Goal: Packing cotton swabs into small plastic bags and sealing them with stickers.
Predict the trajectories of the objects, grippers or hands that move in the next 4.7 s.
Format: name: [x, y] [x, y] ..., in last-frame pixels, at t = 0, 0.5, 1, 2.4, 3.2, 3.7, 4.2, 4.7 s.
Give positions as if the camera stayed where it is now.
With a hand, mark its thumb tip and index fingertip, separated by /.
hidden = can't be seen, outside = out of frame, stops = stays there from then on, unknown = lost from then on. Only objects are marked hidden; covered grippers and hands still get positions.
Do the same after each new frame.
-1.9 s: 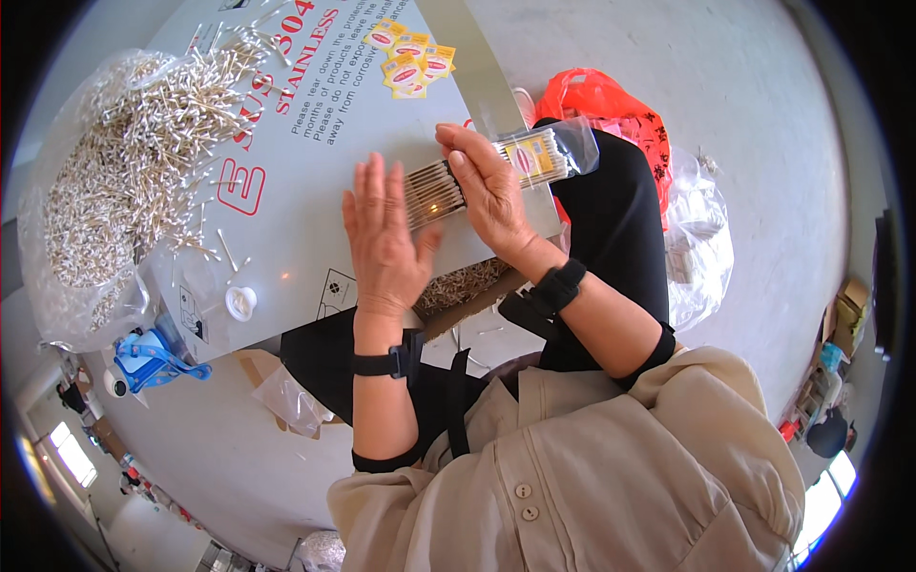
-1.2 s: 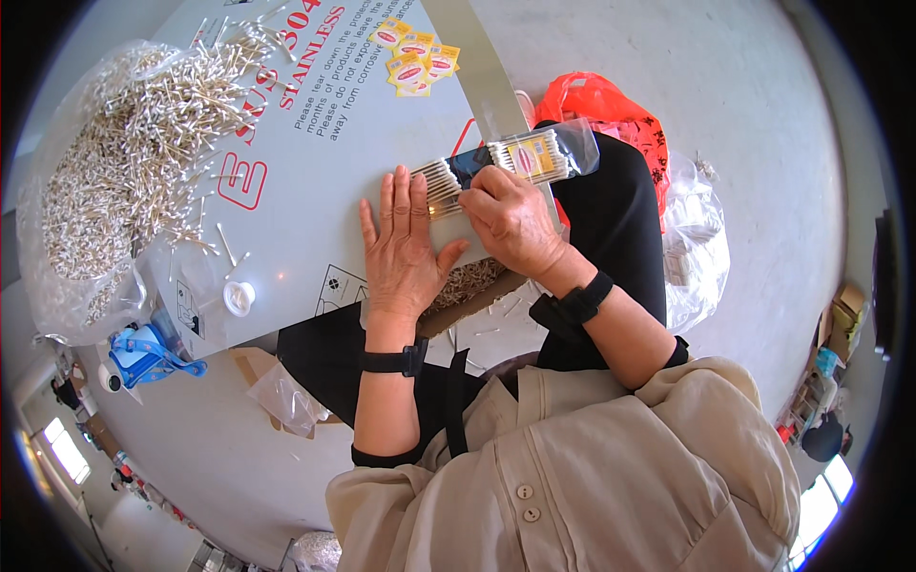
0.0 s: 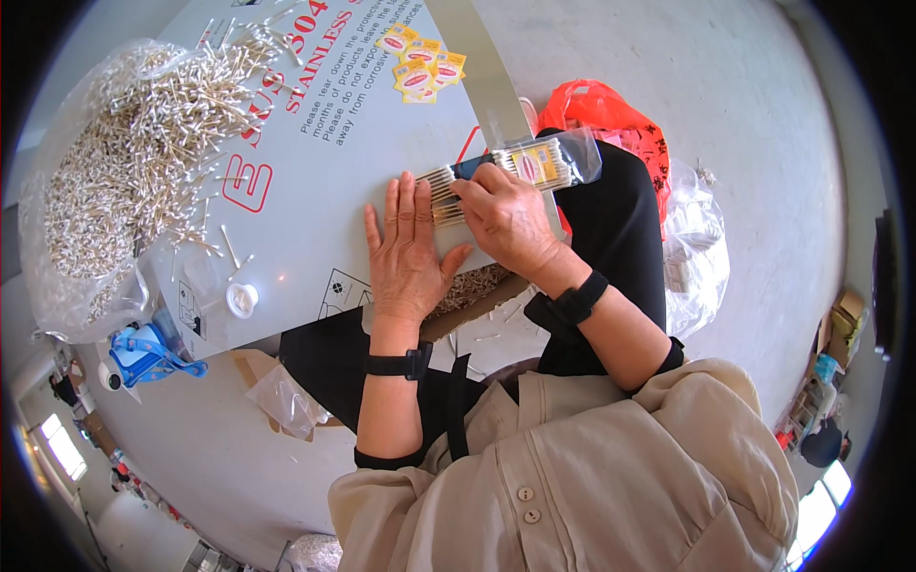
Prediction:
small clear plastic bag with yellow label: [550, 163] [550, 163] [550, 163] [535, 165] [528, 166] stops
bunch of wooden cotton swabs: [435, 197] [434, 198] [437, 199] [493, 176] [486, 174] [478, 175] [479, 177] [486, 177]
right hand: [467, 202]/[459, 187] [464, 198]/[456, 183] [462, 223]/[441, 180] [513, 199]/[529, 132] [544, 147]/[532, 124] stops

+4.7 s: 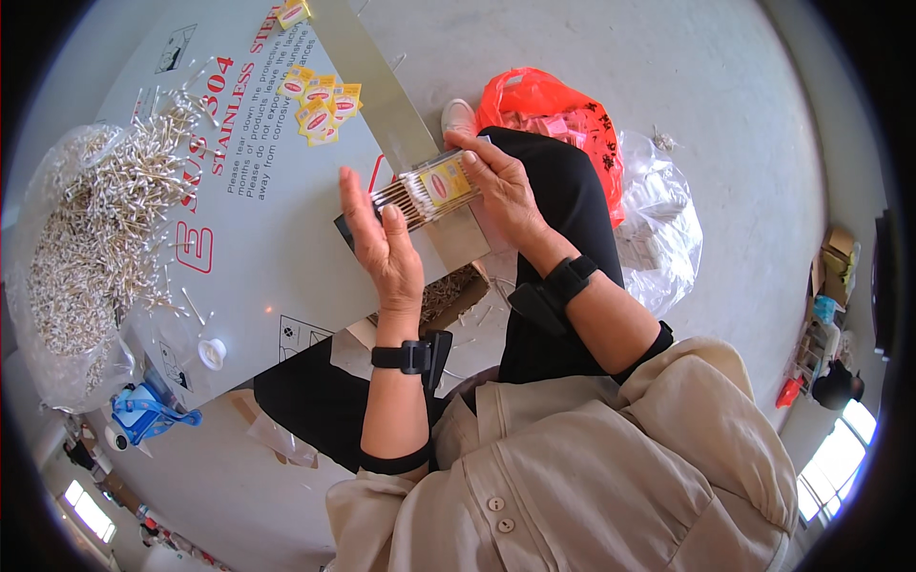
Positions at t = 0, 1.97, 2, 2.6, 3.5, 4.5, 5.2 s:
small pinch of cotton swabs: hidden hidden hidden [222, 205] [234, 217] [261, 207] [278, 212]
left hand: [390, 203]/[352, 170] [201, 246]/[183, 228] [185, 252]/[166, 233] [236, 219]/[228, 210] [177, 231]/[178, 227] [265, 209]/[259, 202] [294, 228]/[281, 211]
right hand: [462, 155]/[444, 139] [328, 235]/[299, 210] [329, 237]/[300, 212] [329, 231]/[317, 222] [325, 230]/[320, 224] [328, 235]/[324, 232] [342, 243]/[342, 243]

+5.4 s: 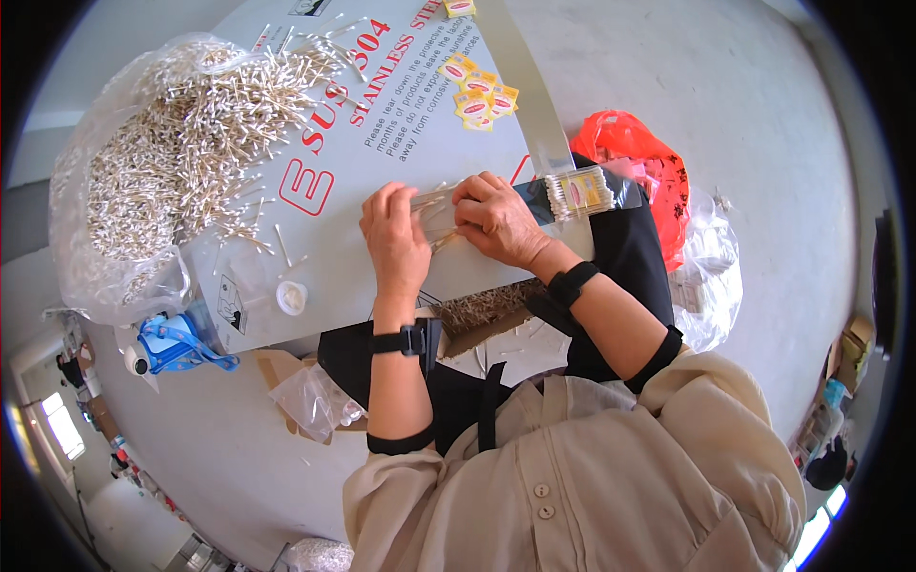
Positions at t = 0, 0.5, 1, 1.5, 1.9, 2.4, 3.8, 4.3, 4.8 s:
bunch of wooden cotton swabs: [435, 217] [426, 218] [427, 213] [429, 209] [427, 207] [434, 192] [443, 203] stops
left hand: [416, 219]/[419, 199] [391, 250]/[389, 246] [383, 269]/[378, 265] [421, 233]/[416, 229] [438, 271]/[434, 242] [446, 209]/[412, 163] [407, 210]/[374, 189] [462, 250]/[457, 248] [438, 231]/[438, 220]
right hand: [466, 227]/[467, 222] [461, 226]/[464, 218] [461, 222]/[465, 217] [458, 217]/[464, 211] [457, 213]/[463, 210] [451, 196]/[459, 192] [474, 182]/[464, 157] [481, 182]/[473, 167] [479, 186]/[469, 168]

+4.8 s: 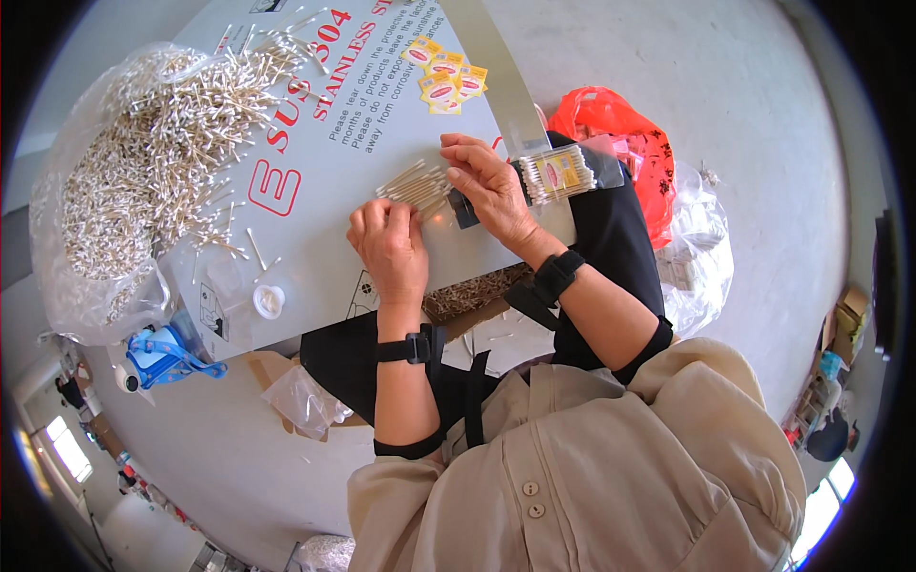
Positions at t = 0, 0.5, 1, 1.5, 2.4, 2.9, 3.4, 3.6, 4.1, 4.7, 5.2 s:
bunch of wooden cotton swabs: [415, 189] [415, 187] [418, 185] [422, 197] [433, 203] [427, 211] [436, 207] [437, 206] [443, 210] [441, 205] [439, 204]
left hand: [412, 221]/[410, 211] [377, 185]/[376, 181] [420, 198]/[386, 161] [389, 195]/[349, 172] [447, 232]/[409, 187] [400, 208]/[356, 183] [443, 229]/[383, 185] [461, 233]/[405, 187] [466, 230]/[414, 187] [456, 225]/[410, 182] [456, 225]/[404, 175]
right hand: [450, 172]/[440, 154] [456, 167]/[444, 155] [461, 166]/[446, 153] [452, 161]/[440, 140] [454, 172]/[443, 154] [455, 183]/[446, 157] [482, 182]/[471, 160] [482, 194]/[472, 174] stops

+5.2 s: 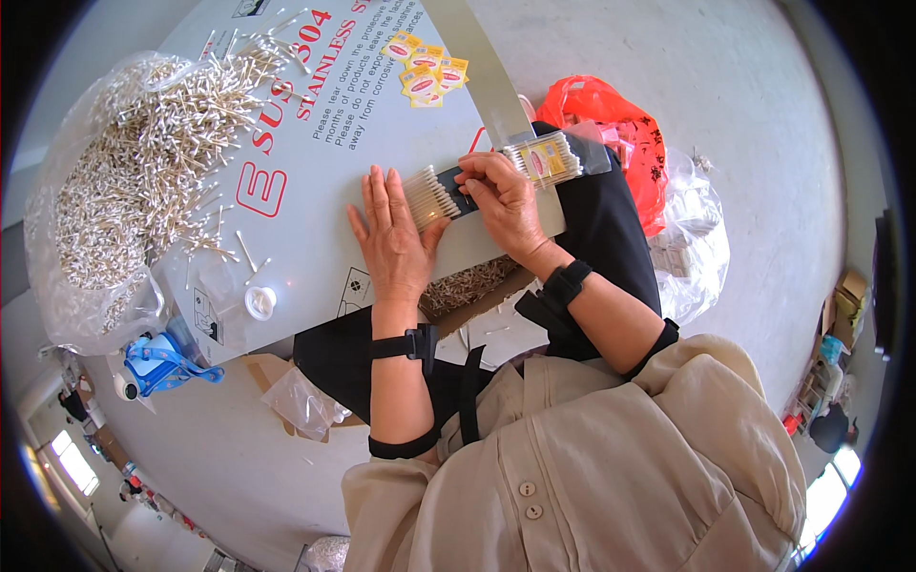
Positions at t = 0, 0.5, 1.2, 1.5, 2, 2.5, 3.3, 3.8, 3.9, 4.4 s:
left hand: [444, 218]/[389, 170] [454, 235]/[403, 188] [457, 230]/[402, 187] unknown

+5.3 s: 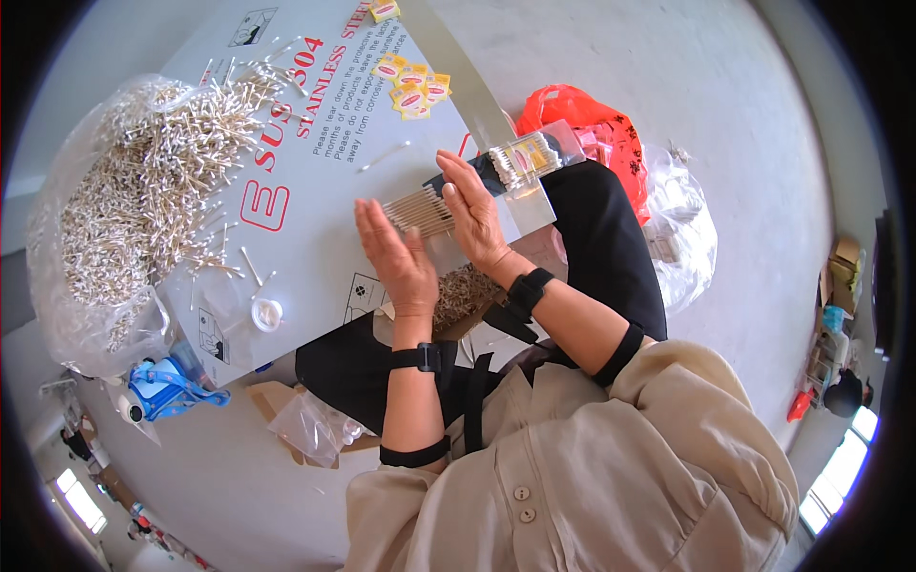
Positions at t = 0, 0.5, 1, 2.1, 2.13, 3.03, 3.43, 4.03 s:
small clear plastic bag with yellow label: [535, 156] [535, 156] [535, 156] [518, 160] [518, 160] [515, 162] [521, 158] [511, 160]
bunch of wooden cotton swabs: [419, 214] [432, 204] [447, 192] [478, 178] [479, 178] [487, 171] hidden hidden
left hand: [420, 223]/[372, 197] [413, 196]/[387, 171] [448, 190]/[410, 158] [496, 211]/[457, 164] [498, 210]/[460, 163] [476, 164]/[444, 139] [464, 177]/[435, 155] [462, 170]/[444, 161]
right hand: [444, 188]/[437, 160] [446, 177]/[436, 153] [466, 175]/[457, 142] [506, 187]/[502, 136] [506, 187]/[501, 136] [522, 148]/[505, 133] [544, 152]/[541, 133] [518, 149]/[524, 134]

